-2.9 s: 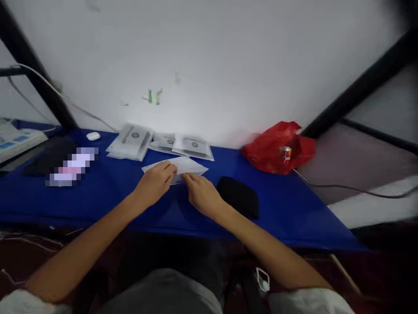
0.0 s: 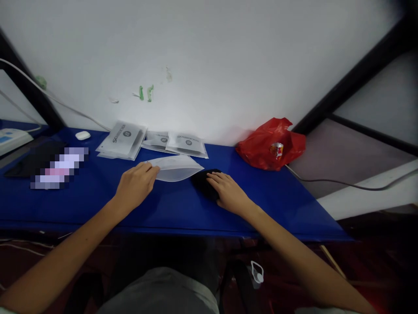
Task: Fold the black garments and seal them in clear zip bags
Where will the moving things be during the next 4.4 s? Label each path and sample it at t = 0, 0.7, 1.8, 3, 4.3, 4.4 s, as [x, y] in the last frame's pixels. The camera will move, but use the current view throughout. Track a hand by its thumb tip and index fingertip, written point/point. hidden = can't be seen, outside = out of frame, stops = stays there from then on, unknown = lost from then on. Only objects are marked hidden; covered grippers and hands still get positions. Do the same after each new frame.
folded black garment: [207, 184] [203, 188] hidden [175, 183] [176, 174] [177, 173]
left hand: [154, 171]/[157, 174] [152, 171]/[155, 173] [173, 181]/[180, 181] [157, 192]/[165, 184] [153, 171]/[152, 170] [152, 170]/[152, 170]
right hand: [220, 196]/[205, 180] [216, 195]/[197, 179] [179, 175]/[168, 174] [191, 198]/[185, 189] [174, 176]/[167, 173] [177, 176]/[172, 174]

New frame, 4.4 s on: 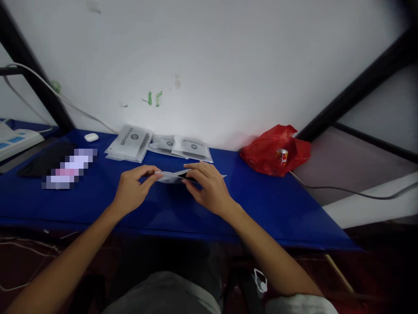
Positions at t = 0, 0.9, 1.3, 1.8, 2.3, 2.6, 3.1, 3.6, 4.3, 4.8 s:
frosted zip bag with logo: [178, 176] [179, 176] [187, 177] [177, 174] [180, 175] [180, 177] [178, 180] [178, 174] stops
folded black garment: [185, 176] [193, 176] [192, 176] [190, 177] [188, 177] hidden hidden hidden hidden hidden
left hand: [161, 173]/[160, 172] [161, 174]/[161, 174] [168, 180]/[172, 180] [171, 180]/[175, 184] [159, 175]/[163, 180] [163, 180]/[167, 179] [169, 180]/[174, 185] [154, 173]/[161, 177] [148, 184]/[150, 175] [148, 185]/[148, 175]
right hand: [185, 180]/[180, 177] [184, 180]/[183, 173] [177, 180]/[173, 182] [179, 184]/[175, 183] [190, 183]/[186, 183] [191, 183]/[186, 184] [184, 183]/[181, 186] [200, 179]/[198, 182] [209, 189]/[207, 179] [209, 189]/[207, 179]

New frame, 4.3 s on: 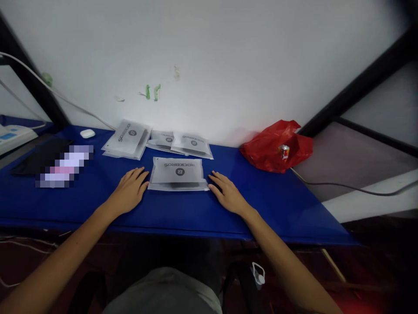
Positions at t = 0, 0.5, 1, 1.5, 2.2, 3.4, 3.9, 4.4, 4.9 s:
frosted zip bag with logo: [178, 174] [178, 174] [178, 174] [177, 173] [174, 138] [169, 138] stops
left hand: [147, 183]/[149, 173] [147, 183]/[147, 173] [150, 177]/[150, 177] [151, 174]/[149, 180] [149, 135]/[150, 138] [171, 150]/[169, 140] [164, 173]/[163, 165] stops
right hand: [209, 187]/[207, 176] [210, 186]/[208, 176] [210, 181]/[207, 183] [204, 180]/[203, 185] [197, 143]/[196, 146] [190, 151]/[188, 142] [194, 174]/[193, 167] stops

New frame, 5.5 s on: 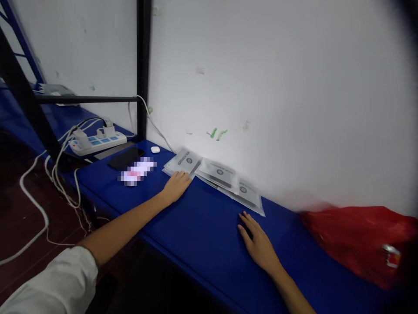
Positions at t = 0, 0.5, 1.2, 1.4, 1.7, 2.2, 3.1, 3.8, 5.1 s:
frosted zip bag with logo: [184, 164] [183, 165] [175, 188] [182, 201] [187, 203] [211, 221] [232, 222] [233, 216] [231, 206]
left hand: [184, 183]/[189, 183] [183, 180]/[189, 179] [174, 211]/[180, 212] [169, 229]/[179, 231] [186, 201]/[181, 186] [209, 218]/[208, 201] [238, 252]/[242, 241] [235, 236]/[234, 236] [249, 230]/[245, 227]
right hand: [238, 226]/[238, 215] [238, 226]/[237, 214] [238, 225]/[236, 214] [237, 225]/[236, 214] [237, 226]/[236, 215] [248, 224]/[241, 216] [250, 227]/[244, 223] [254, 226]/[247, 222] [252, 228]/[247, 228]

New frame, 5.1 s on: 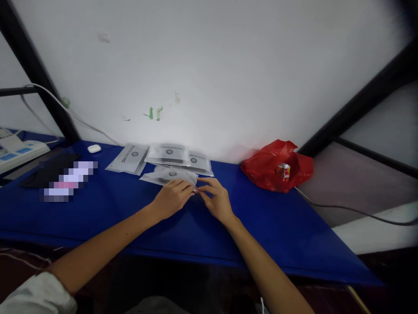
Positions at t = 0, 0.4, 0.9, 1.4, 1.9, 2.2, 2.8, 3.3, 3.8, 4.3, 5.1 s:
frosted zip bag with logo: [171, 178] [176, 178] [183, 179] [182, 182] [182, 198] [180, 201] [179, 208] [179, 207] [178, 205] [179, 205] [185, 202]
left hand: [193, 192]/[193, 190] [176, 184]/[176, 185] [176, 187]/[175, 188] [163, 196]/[160, 200] [185, 185]/[186, 181] [183, 185]/[179, 187] [178, 183]/[173, 187] [174, 181]/[170, 185] [173, 180]/[169, 185] [173, 180]/[168, 186] [171, 180]/[170, 177]
right hand: [198, 189]/[194, 191] [203, 186]/[200, 187] [196, 191]/[192, 190] [205, 185]/[201, 186] [209, 191]/[207, 192] [208, 193]/[206, 192] [202, 193]/[200, 191] [199, 193]/[200, 195] [205, 192]/[200, 191] [203, 201]/[200, 199] [194, 204]/[195, 184]

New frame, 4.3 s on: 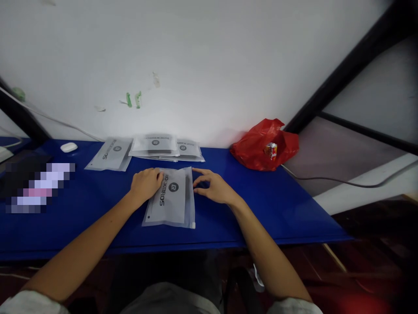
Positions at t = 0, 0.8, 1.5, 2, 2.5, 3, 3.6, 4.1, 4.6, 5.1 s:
frosted zip bag with logo: [171, 197] [178, 192] [180, 201] [166, 198] [110, 182] [103, 185] stops
left hand: [162, 172]/[158, 179] [161, 172]/[159, 169] [158, 175]/[159, 175] [136, 176]/[138, 178] [134, 161]/[130, 156] [158, 173]/[161, 164] [163, 175]/[162, 167] [163, 176]/[162, 167] [163, 176]/[162, 168] [199, 195]/[196, 188]
right hand: [195, 190]/[192, 188] [187, 193]/[186, 173] [182, 190]/[179, 181] [195, 183]/[194, 182] [198, 181]/[200, 183] [204, 169]/[204, 165] [203, 176]/[204, 168] stops

